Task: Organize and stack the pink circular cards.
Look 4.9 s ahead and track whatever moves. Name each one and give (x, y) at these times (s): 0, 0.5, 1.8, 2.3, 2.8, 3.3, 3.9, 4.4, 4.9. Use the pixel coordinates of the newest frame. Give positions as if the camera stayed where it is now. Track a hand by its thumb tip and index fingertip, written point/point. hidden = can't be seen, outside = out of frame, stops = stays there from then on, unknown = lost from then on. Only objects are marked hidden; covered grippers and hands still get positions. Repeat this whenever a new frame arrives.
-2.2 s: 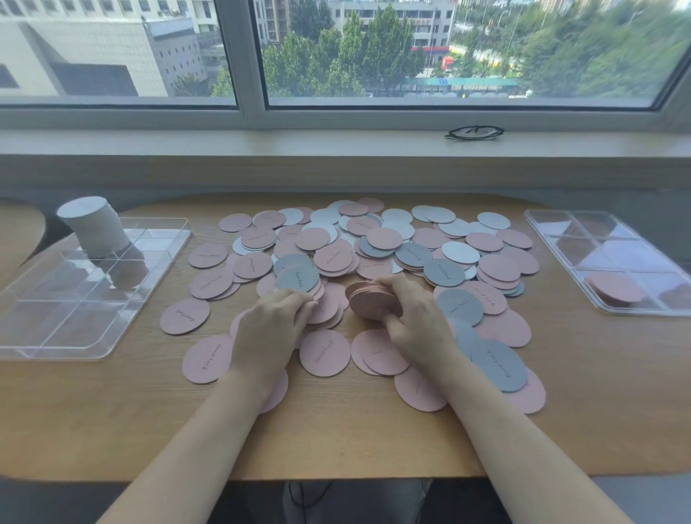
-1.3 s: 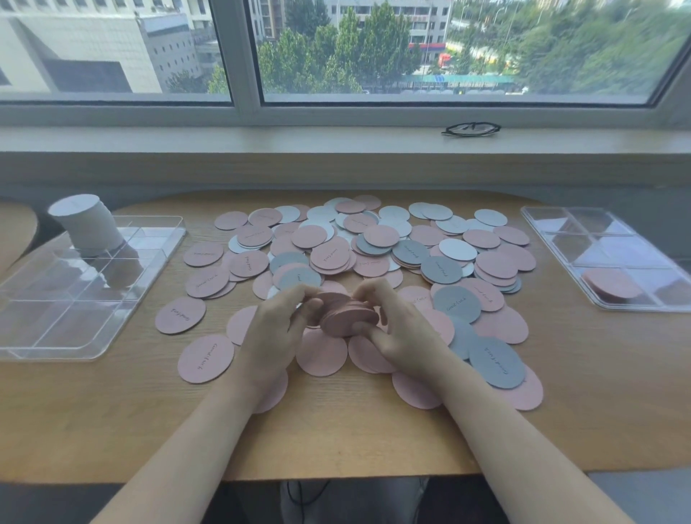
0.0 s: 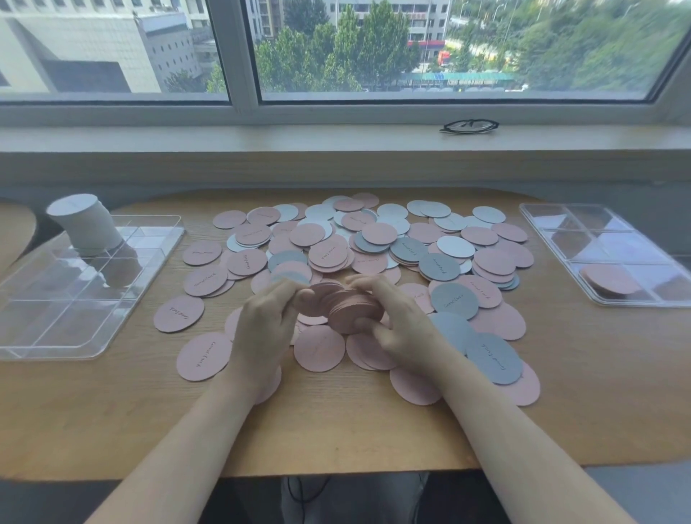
stack of pink circular cards: (353, 310) (369, 293) (369, 296) (366, 297) (361, 298) (358, 301) (347, 299) stops
pink circular card: (318, 349) (318, 349) (321, 317) (347, 310) hidden hidden hidden hidden hidden
pink circular card: (377, 348) (377, 348) (377, 348) (377, 348) (377, 348) (377, 348) (379, 345) (377, 335) (375, 309)
pink circular card: (366, 348) (366, 348) (366, 348) (366, 348) (366, 348) (366, 348) (366, 348) (368, 333) (393, 301)
left hand: (304, 288)/(305, 300) (329, 314)/(327, 289) (317, 308)/(311, 325) (336, 307)/(333, 298) (343, 311)/(344, 270) (342, 313)/(345, 278) (335, 308)/(331, 279) (334, 308)/(329, 279) (341, 314)/(343, 274)
right hand: (361, 321)/(349, 285) (375, 304)/(377, 278) (370, 306)/(374, 282) (369, 300)/(362, 273) (356, 314)/(363, 261) (352, 305)/(372, 252) (361, 374)/(358, 310) (375, 349)/(364, 337) (397, 295)/(383, 281)

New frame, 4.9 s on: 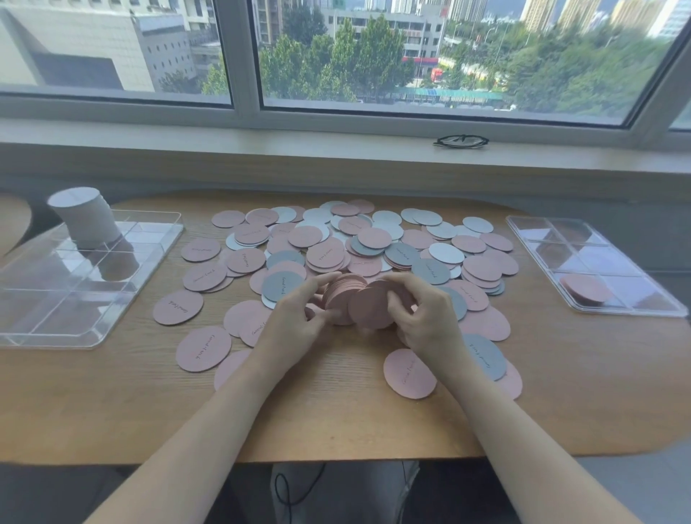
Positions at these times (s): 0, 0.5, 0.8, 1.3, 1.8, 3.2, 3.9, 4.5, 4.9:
stack of pink circular cards: (344, 298) (353, 302) (355, 302) (356, 302) (357, 303) (351, 308) (351, 308) (352, 311) (360, 310)
pink circular card: (259, 327) (259, 327) (259, 327) (259, 327) (259, 327) (266, 326) (327, 325) hidden hidden
left hand: (339, 311)/(342, 273) (352, 318)/(347, 272) (344, 317)/(346, 273) (352, 319)/(347, 267) (351, 316)/(344, 266) (275, 330)/(235, 310) (329, 334)/(321, 305) (345, 327)/(335, 286) (319, 352)/(317, 298)
right hand: (393, 294)/(379, 281) (382, 298)/(369, 275) (368, 306)/(373, 266) (359, 313)/(370, 269) (360, 316)/(369, 269) (363, 317)/(363, 282) (357, 319)/(360, 279) (352, 321)/(368, 273) (358, 320)/(372, 286)

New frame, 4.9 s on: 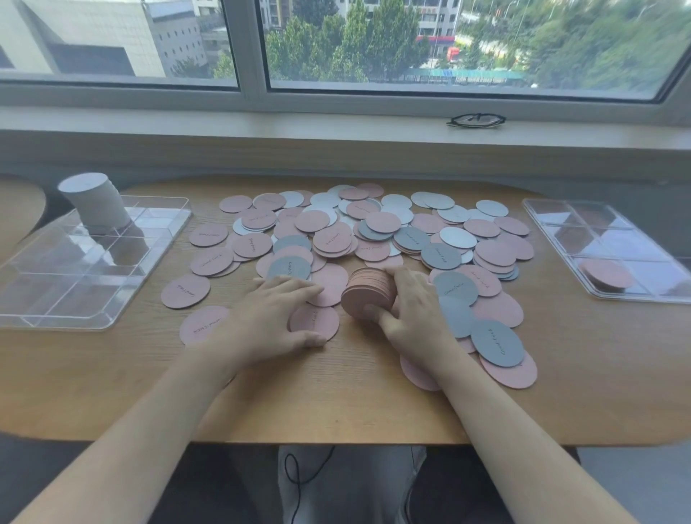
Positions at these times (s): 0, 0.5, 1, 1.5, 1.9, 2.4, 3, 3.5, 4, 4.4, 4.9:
stack of pink circular cards: (367, 295) (367, 294) (364, 294) (354, 296) (358, 305) (358, 305) (357, 304) (357, 305) (353, 306) stops
pink circular card: (314, 322) (317, 303) (324, 309) hidden hidden hidden hidden hidden hidden hidden hidden
pink circular card: (205, 326) (205, 326) (205, 326) (205, 326) (205, 326) (206, 335) (265, 354) (274, 364) (334, 311) hidden hidden
pink circular card: (208, 368) (208, 368) (208, 368) (208, 368) (208, 368) (213, 357) (263, 367) (272, 377) (333, 318) hidden hidden
left hand: (324, 336)/(323, 282) (319, 311)/(319, 310) (314, 284)/(315, 289) (345, 308)/(328, 263) (312, 322)/(310, 280) (227, 357)/(229, 295) (281, 354)/(295, 312) (288, 385)/(282, 351) (336, 320)/(326, 276) (340, 321)/(337, 270) (343, 327)/(339, 284)
right hand: (365, 305)/(380, 270) (366, 304)/(379, 269) (354, 311)/(373, 268) (357, 308)/(365, 258) (348, 318)/(360, 282) (351, 318)/(362, 280) (348, 318)/(360, 275) (349, 321)/(360, 277) (347, 316)/(355, 269) (344, 316)/(364, 263) (402, 268)/(393, 277)

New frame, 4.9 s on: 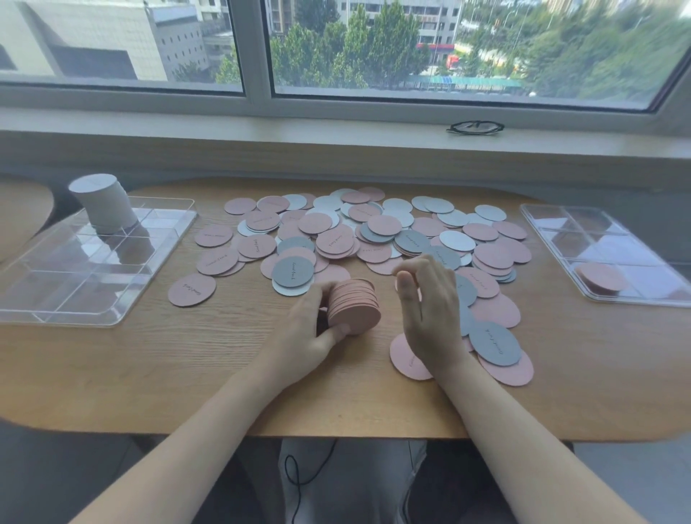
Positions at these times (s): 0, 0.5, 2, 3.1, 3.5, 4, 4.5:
pink circular card: (415, 357) (418, 357) (428, 315) hidden hidden hidden hidden
pink circular card: (414, 286) (414, 286) (414, 286) (414, 286) (414, 286) (412, 284) (363, 275)
right hand: (405, 268)/(396, 277) (414, 355)/(410, 334) (416, 327)/(428, 303) (385, 282)/(371, 276) (347, 313)/(365, 261) (401, 293)/(416, 283) (383, 261)/(372, 266)

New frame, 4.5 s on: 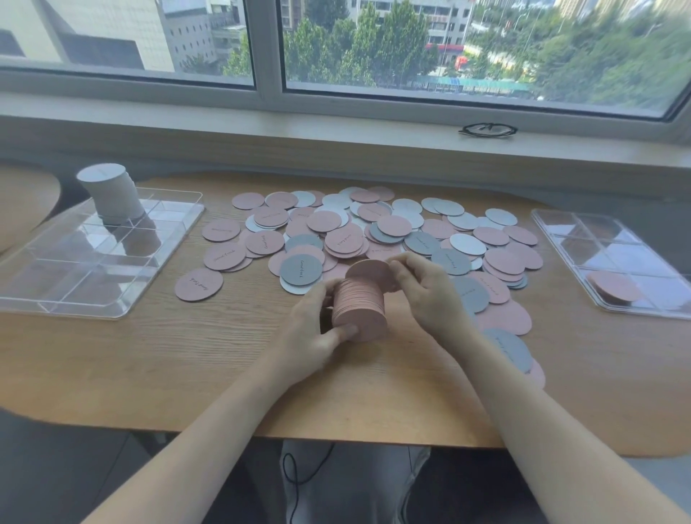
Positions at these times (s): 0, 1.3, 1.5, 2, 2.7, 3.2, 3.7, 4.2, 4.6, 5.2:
stack of pink circular cards: (360, 309) (382, 289) stops
small bunch of pink circular cards: (345, 241) (351, 239) (350, 237) (346, 265) (335, 275) (354, 288) hidden hidden hidden hidden
left hand: (353, 327)/(347, 281) (359, 259)/(361, 236) (360, 236)/(359, 233) (344, 272)/(352, 262) (338, 278)/(339, 254) (353, 283)/(355, 252) (370, 289)/(373, 255) (370, 284)/(370, 260) (355, 288)/(349, 264) (327, 253)/(336, 264)
right hand: (393, 263)/(382, 268) (377, 298)/(388, 258) (377, 299)/(387, 256) (377, 301)/(386, 259) (379, 297)/(392, 257) (370, 296)/(392, 256) (370, 304)/(392, 251) (365, 311)/(394, 265) (370, 313)/(398, 263) (368, 309)/(396, 253)

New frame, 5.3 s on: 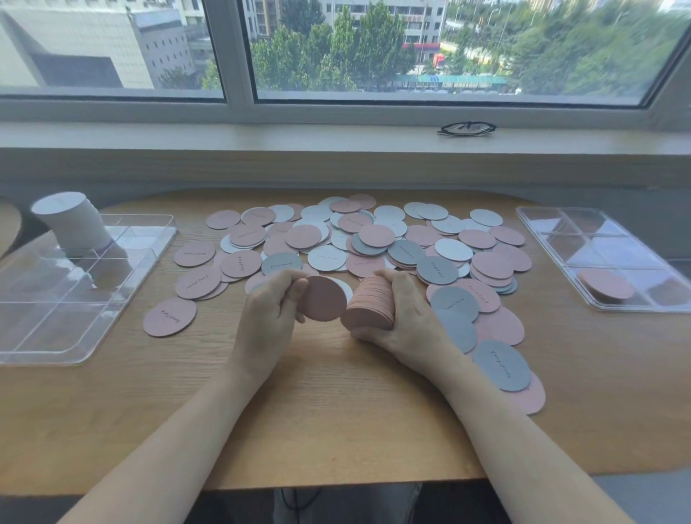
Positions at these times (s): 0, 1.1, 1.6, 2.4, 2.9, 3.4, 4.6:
white circular card: (335, 292) (335, 292) (335, 292) (318, 276) (304, 280) (299, 297) (299, 297)
pink circular card: hidden hidden hidden (322, 297) (322, 297) (318, 292) (339, 324)
left hand: (301, 275)/(313, 285) (360, 321)/(351, 267) (330, 297)/(329, 262) (308, 287)/(317, 258) (324, 313)/(319, 295) (311, 282)/(300, 295) (329, 294)/(318, 302)
right hand: (350, 331)/(377, 267) (361, 336)/(367, 271) (353, 334)/(378, 277) (354, 335)/(378, 277) (354, 335)/(378, 279) (354, 334)/(379, 275) (342, 351)/(363, 270)

